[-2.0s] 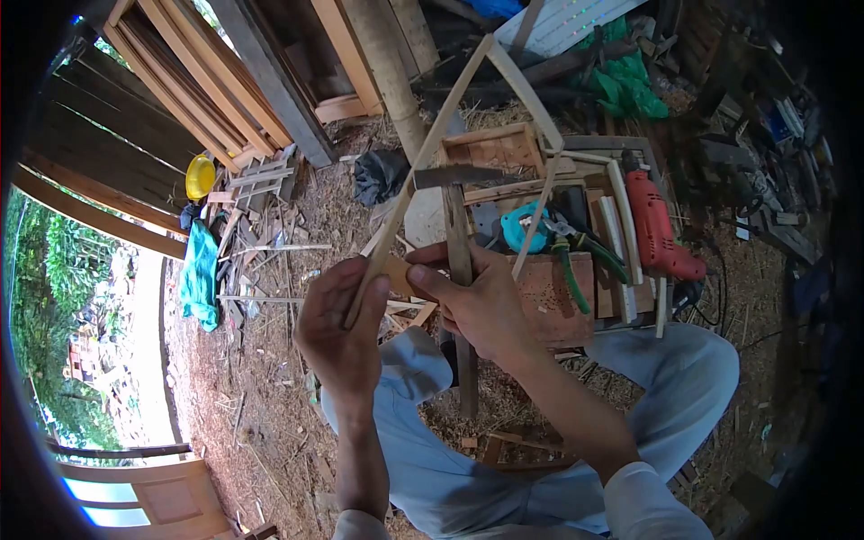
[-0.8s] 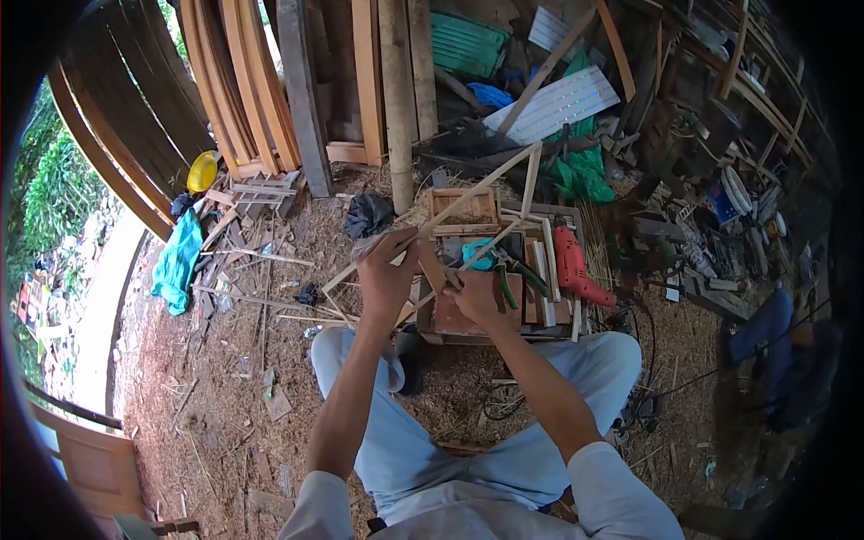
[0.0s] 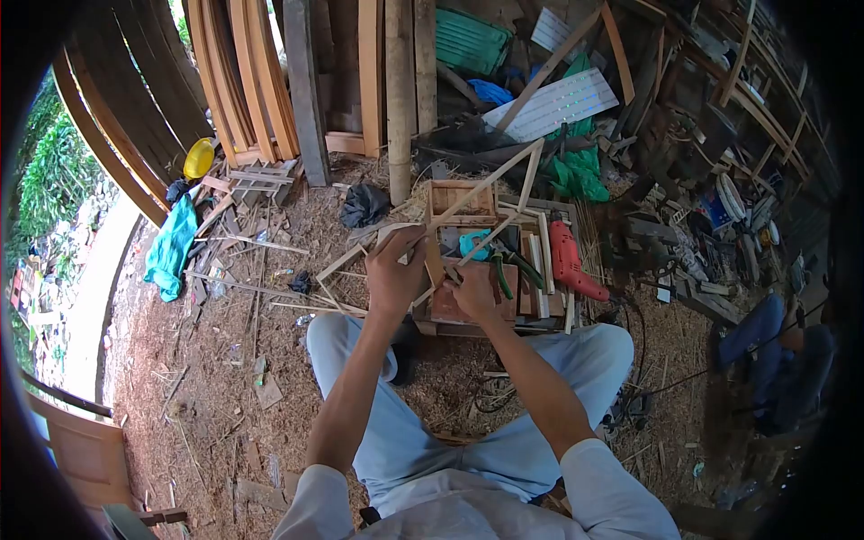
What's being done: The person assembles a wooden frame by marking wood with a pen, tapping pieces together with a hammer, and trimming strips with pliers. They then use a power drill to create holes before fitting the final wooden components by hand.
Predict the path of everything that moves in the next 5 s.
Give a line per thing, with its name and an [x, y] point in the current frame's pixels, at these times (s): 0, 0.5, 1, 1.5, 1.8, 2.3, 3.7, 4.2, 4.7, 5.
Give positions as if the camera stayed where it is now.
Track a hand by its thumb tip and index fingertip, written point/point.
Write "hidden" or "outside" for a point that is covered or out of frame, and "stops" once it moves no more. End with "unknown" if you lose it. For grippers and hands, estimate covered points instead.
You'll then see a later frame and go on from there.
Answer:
wooden-handled hammer: hidden hidden hidden [465, 265] [428, 249] [427, 245] [462, 228] [458, 233] [492, 218] [476, 221]
left hand: [423, 238]/[419, 224] [434, 249]/[429, 246] [436, 250]/[427, 244] [443, 255]/[418, 238] [439, 250]/[417, 237] [435, 250]/[413, 238] [433, 249]/[415, 239] [432, 248]/[412, 238] [424, 241]/[402, 216] [431, 245]/[404, 230]
right hand: [447, 281]/[446, 259] [445, 280]/[448, 263] [449, 280]/[449, 256] [516, 280]/[514, 264] [491, 273]/[505, 265] [494, 265]/[508, 260] [492, 266]/[506, 266] [494, 276]/[509, 269] [485, 259]/[493, 260] [484, 251]/[502, 251]

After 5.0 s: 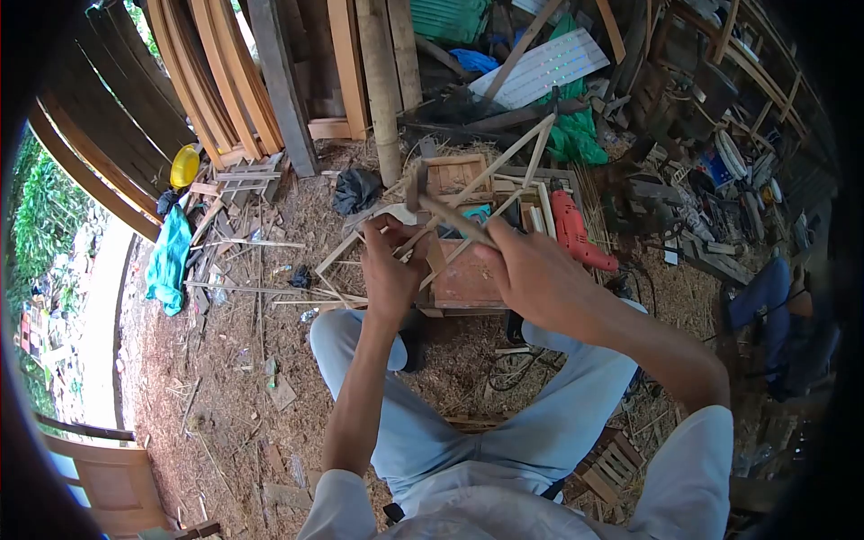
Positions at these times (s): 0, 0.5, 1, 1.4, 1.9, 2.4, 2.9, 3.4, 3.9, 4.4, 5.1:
light wooden strip frame: [482, 205] [478, 205] [477, 203] [478, 198] [470, 196] [474, 196] [464, 198] [482, 192] [483, 216] [447, 218] [431, 227]
wooden-handled hammer: [470, 229] [461, 210] [477, 200] [500, 240] [517, 260] [528, 244] [542, 263] stops
green and yellow handled pliers: [499, 236] [499, 236] [499, 236] [499, 236] [499, 236] [499, 236] [508, 233] [516, 293] [521, 252] [486, 200] [483, 199]
left hand: [425, 234]/[394, 222] [427, 236]/[396, 225] [426, 238]/[398, 227] [425, 234]/[413, 222] [407, 220]/[400, 214] [425, 224]/[417, 217] [435, 236]/[428, 226] [463, 239]/[454, 225] [441, 224]/[437, 212] [437, 222]/[435, 207] [438, 224]/[433, 215]
right hand: [484, 243]/[504, 239] [492, 244]/[510, 244] [499, 235]/[518, 234] [503, 257]/[511, 248] [508, 261]/[512, 244] [509, 229]/[523, 206] [498, 244]/[514, 230] [525, 274]/[512, 271] [545, 248]/[525, 209] [525, 189]/[503, 162] [514, 185]/[499, 166]

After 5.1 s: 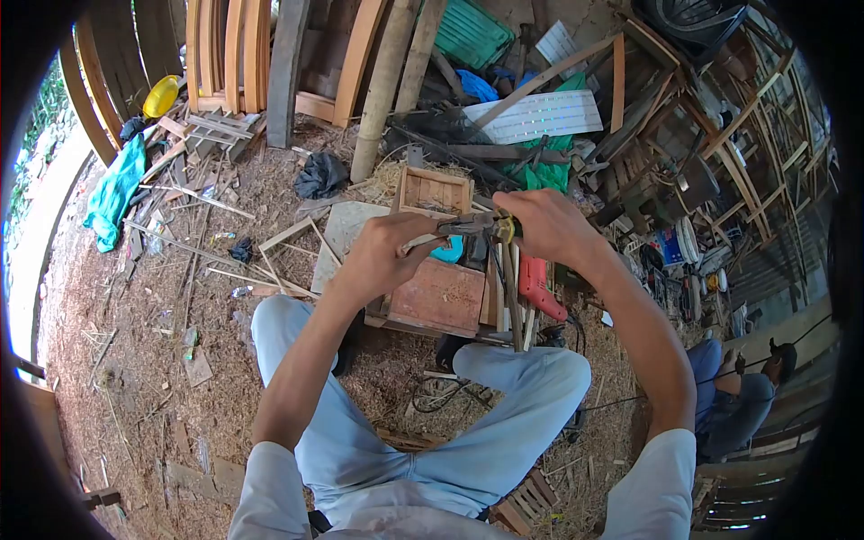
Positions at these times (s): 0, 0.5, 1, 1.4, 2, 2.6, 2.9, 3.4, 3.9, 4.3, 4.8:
light wooden strip frame: [429, 239] [463, 220] [495, 224] [490, 219] [482, 219] [476, 239] [472, 241] [467, 243] [456, 244] stops
green and yellow handled pliers: [497, 227] [525, 273] [527, 287] [514, 285] [522, 267] [553, 249] [562, 252] [502, 202] [480, 200] stops
left hand: [437, 238]/[435, 228] [449, 246]/[443, 238] [477, 267]/[471, 248] [469, 258]/[471, 238] [459, 246]/[454, 232] [479, 238]/[477, 224] [481, 239]/[480, 224] [414, 234]/[409, 218] [381, 244]/[383, 232] [374, 255]/[365, 243] [378, 261]/[360, 240]
right hand: [513, 221]/[506, 199] [516, 279]/[516, 262] [534, 306]/[536, 269] [533, 301]/[534, 269] [529, 284]/[531, 248] [564, 255]/[544, 212] [551, 263]/[553, 218] [490, 214]/[496, 182] [476, 216]/[474, 183] [479, 218]/[478, 186] [469, 215]/[466, 179]

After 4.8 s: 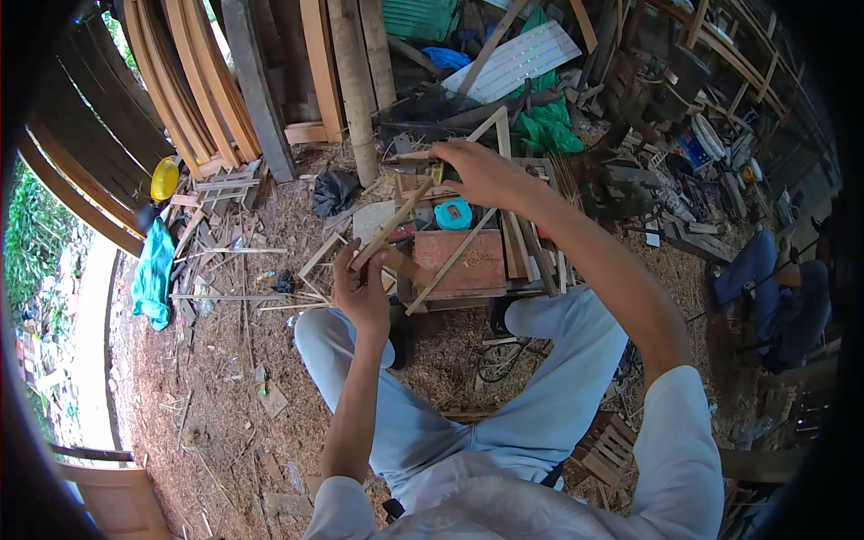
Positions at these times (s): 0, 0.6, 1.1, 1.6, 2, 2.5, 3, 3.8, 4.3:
light wooden strip frame: [445, 216] [442, 218] [439, 219] [456, 206] [432, 195] [433, 110] [475, 88] [496, 106] [493, 107]
green and yellow handled pliers: [437, 167] [428, 177] [440, 177] [515, 249] [498, 236] [493, 228] stops
left hand: [377, 250]/[355, 237] [382, 248]/[361, 237] [383, 250]/[373, 245] [394, 253]/[388, 251] [353, 242]/[353, 248] [325, 208]/[339, 217] [317, 203]/[370, 197] [325, 202]/[369, 191] [316, 205]/[365, 190]
right hand: [448, 181]/[433, 149] [443, 190]/[428, 156] [445, 192]/[436, 160] [503, 266]/[514, 256] [485, 262]/[506, 237] [486, 196]/[459, 191] [524, 239]/[539, 201] [549, 221]/[566, 208] [546, 224]/[566, 209]

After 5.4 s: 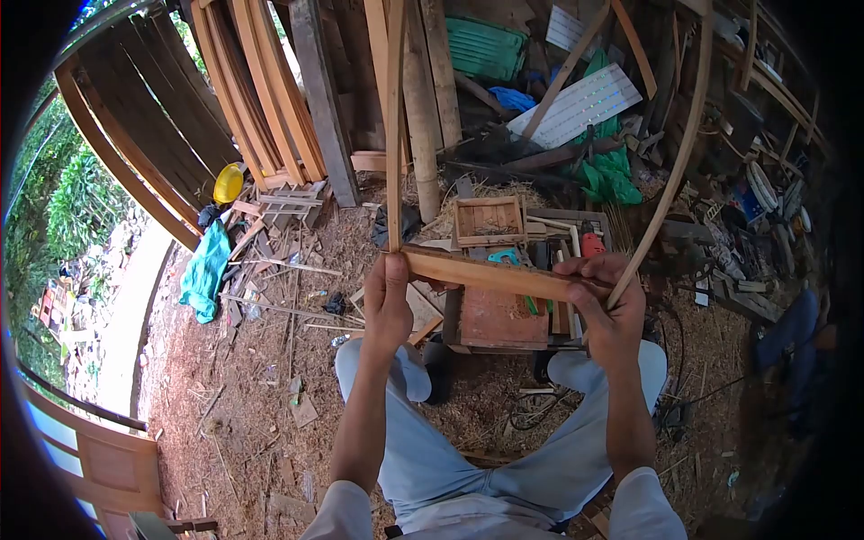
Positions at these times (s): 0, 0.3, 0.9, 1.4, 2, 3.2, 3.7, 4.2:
light wooden strip frame: [533, 155] [524, 150] [503, 136] [471, 173] [468, 242] [505, 260] [500, 252] [502, 252]
wooden-handled hammer: [577, 291] [577, 291] [577, 291] [577, 291] [577, 291] [572, 293] [548, 283] [475, 312]
left hand: [391, 252]/[422, 249] [390, 253]/[418, 246] [382, 259]/[395, 261] [362, 267]/[370, 265] [406, 295]/[399, 297] [454, 290]/[447, 291] [458, 296]/[449, 290] [460, 294]/[449, 290]
right hand: [571, 284]/[587, 265] [565, 273]/[579, 250] [581, 260]/[583, 238] [506, 287]/[510, 265] [472, 320]/[472, 309] [573, 287]/[582, 271] [577, 274]/[579, 249] [544, 329]/[535, 294]

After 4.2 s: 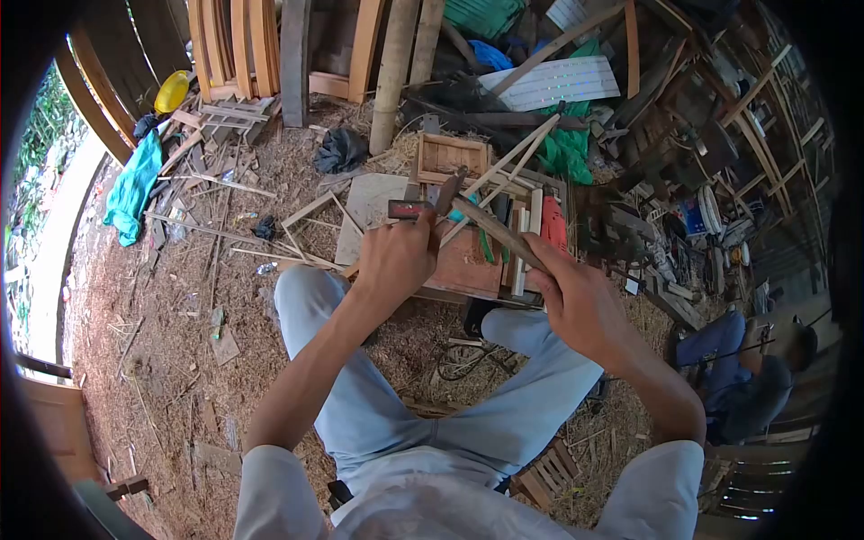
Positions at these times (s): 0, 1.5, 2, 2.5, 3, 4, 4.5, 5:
wooden-handled hammer: [506, 238] [510, 274] [498, 268] [509, 258] [519, 218] [523, 218] [502, 234] [508, 223]
left hand: [436, 225]/[423, 220] [437, 225]/[425, 224] [418, 256]/[428, 207] [431, 234]/[421, 227] [436, 221]/[430, 218] stops
right hand: [536, 273]/[531, 236] [523, 279]/[526, 255] [514, 273]/[515, 249] [519, 274]/[518, 247] [528, 245]/[522, 209] [533, 251]/[524, 212] [529, 263]/[518, 211] [531, 256]/[524, 206]

